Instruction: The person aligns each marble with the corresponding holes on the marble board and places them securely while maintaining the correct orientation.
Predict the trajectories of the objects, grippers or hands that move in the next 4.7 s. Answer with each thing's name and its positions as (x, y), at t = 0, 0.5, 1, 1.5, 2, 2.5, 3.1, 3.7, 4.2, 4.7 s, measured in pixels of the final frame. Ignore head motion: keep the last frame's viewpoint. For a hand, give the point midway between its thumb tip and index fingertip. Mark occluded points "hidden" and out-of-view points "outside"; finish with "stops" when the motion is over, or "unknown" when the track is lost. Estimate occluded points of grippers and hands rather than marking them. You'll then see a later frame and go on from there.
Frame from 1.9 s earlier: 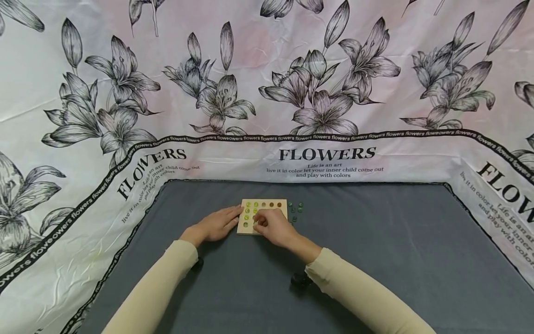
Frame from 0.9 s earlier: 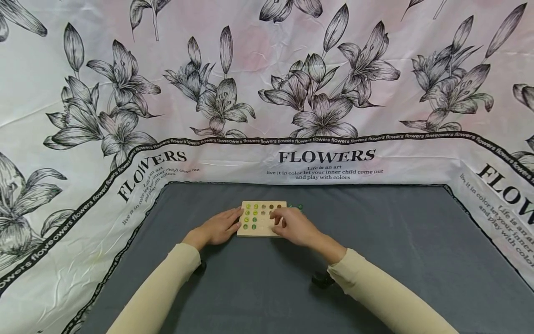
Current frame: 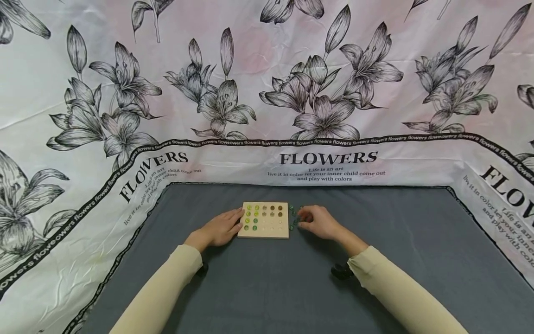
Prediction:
green glass marble: (296, 222) (296, 222) (296, 221) (291, 219) (280, 218) (268, 219) (264, 220) stops
right hand: (301, 219) (298, 220) (300, 220) (295, 218) (282, 218) (271, 220) (268, 219) (286, 216) (294, 226) (293, 228)

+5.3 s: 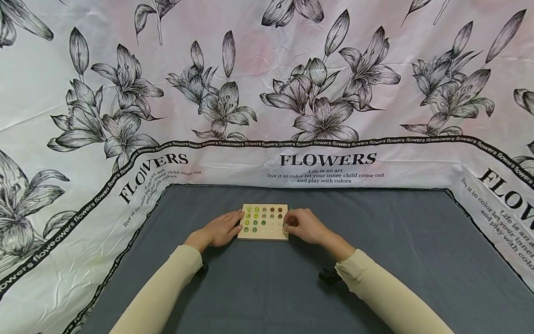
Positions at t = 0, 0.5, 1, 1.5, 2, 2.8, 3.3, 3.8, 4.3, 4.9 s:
green glass marble: (285, 225) (276, 225) (266, 225) (264, 228) stops
right hand: (287, 226) (278, 225) (269, 226) (266, 228) (274, 227) (303, 216) (304, 215) (304, 216) (304, 217) (297, 219)

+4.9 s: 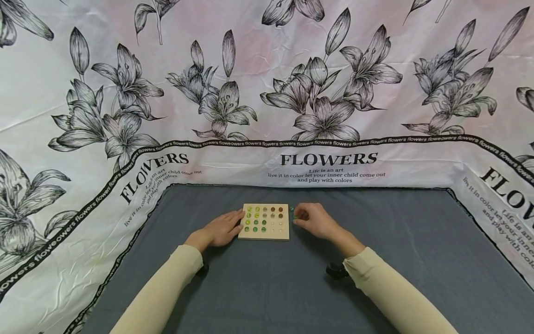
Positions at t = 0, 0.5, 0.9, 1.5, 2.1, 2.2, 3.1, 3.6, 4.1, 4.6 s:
green glass marble: (295, 218) (284, 219) (276, 220) (273, 221) stops
right hand: (297, 219) (287, 220) (279, 222) (275, 222) (283, 220) (288, 219) (307, 209) (305, 209) (304, 209) (301, 215)

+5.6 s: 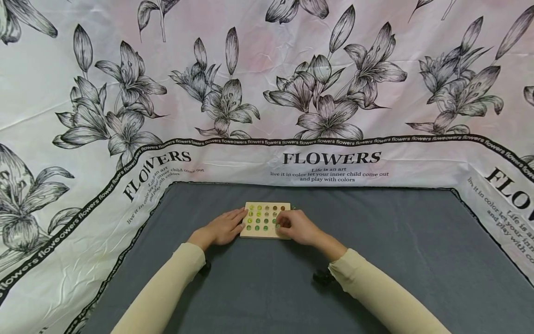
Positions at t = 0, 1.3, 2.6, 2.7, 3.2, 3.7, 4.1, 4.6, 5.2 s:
green glass marble: (296, 214) (296, 214) (295, 215) (294, 216) (289, 218) (283, 219) stops
right hand: (280, 227) (300, 219) (298, 216) (297, 217) (292, 219) (286, 220) (285, 221) (294, 216) (299, 209)

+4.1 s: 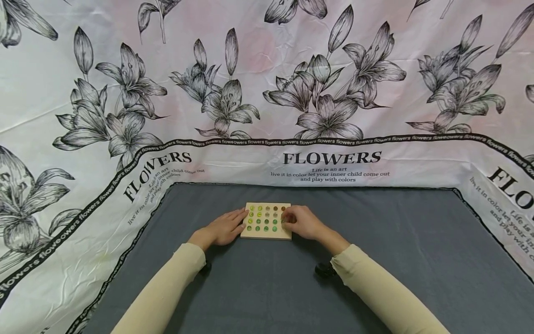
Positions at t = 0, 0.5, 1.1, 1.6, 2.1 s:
right hand: (286, 221) (295, 216) (299, 209) stops

